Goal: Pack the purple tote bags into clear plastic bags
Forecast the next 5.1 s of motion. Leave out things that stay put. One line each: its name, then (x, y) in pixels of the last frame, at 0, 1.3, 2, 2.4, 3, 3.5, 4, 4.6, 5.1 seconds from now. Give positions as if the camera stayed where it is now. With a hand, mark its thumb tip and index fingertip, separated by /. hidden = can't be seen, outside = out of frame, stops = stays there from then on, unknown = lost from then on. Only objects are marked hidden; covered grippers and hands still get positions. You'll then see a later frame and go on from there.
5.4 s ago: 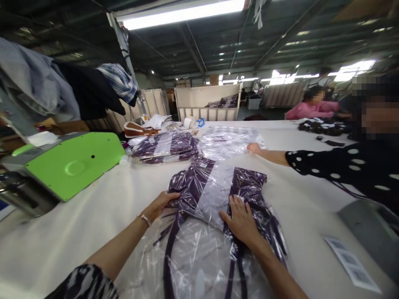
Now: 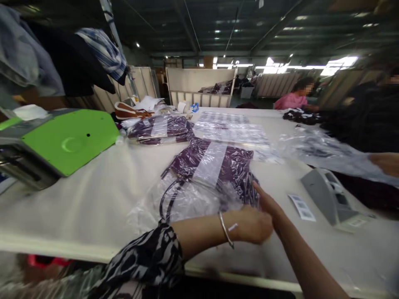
clear plastic bag with purple tote bags: (209, 187) (220, 199) (213, 212) (216, 199) (214, 204) (215, 202) (218, 193) (220, 188) (216, 194)
left hand: (269, 238)/(275, 236) (157, 230)/(154, 229) (156, 242)/(160, 239) (154, 234)/(160, 221) (142, 261)/(150, 260) (139, 250)/(138, 242) (182, 191)/(185, 181) (202, 183)/(202, 185) (152, 223)/(151, 230)
right hand: (250, 183)/(243, 186) (309, 244)/(311, 240) (186, 268)/(176, 253) (214, 243)/(211, 234) (190, 287)/(187, 244) outside/(144, 241) (206, 186)/(207, 188) (212, 181)/(210, 179) (188, 204)/(178, 197)

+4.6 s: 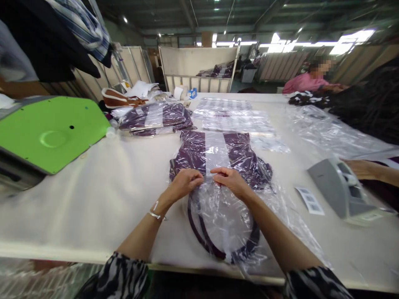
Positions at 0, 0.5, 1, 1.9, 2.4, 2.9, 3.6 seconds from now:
clear plastic bag with purple tote bags: (222, 184) (219, 194) (223, 191) (218, 182) (214, 179) (216, 176) (220, 184)
left hand: (202, 179)/(202, 181) (144, 231)/(145, 236) (195, 185)/(196, 190) (208, 173)/(202, 175) (207, 173)/(201, 176) (208, 173)/(202, 176) (207, 176)/(203, 175)
right hand: (213, 177)/(211, 174) (187, 210)/(175, 198) (203, 285)/(207, 237) outside/(396, 216) (366, 190)/(368, 195) (396, 215)/outside (225, 186)/(226, 189)

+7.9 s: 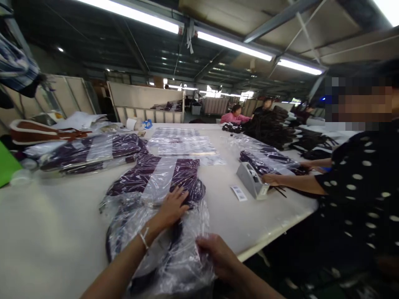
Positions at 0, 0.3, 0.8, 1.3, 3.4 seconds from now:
clear plastic bag with purple tote bags: (159, 208) (158, 209) (166, 217) (169, 217) (169, 203)
left hand: (181, 205)/(184, 193) (189, 219)/(196, 204) outside/(216, 273) (219, 297)/(223, 290) (178, 219)/(176, 223)
right hand: (196, 241)/(199, 247) (204, 265)/(207, 270) (211, 273)/(206, 281) (221, 268)/(208, 261) (203, 211)/(200, 214)

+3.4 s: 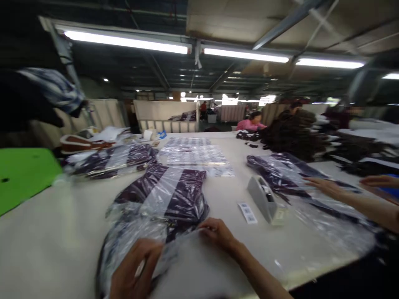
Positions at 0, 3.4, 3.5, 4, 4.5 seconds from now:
right hand: (198, 230)/(195, 232) (260, 225)/(265, 231) (236, 222)/(239, 229) (156, 219)/(165, 215) (165, 206)/(173, 202)

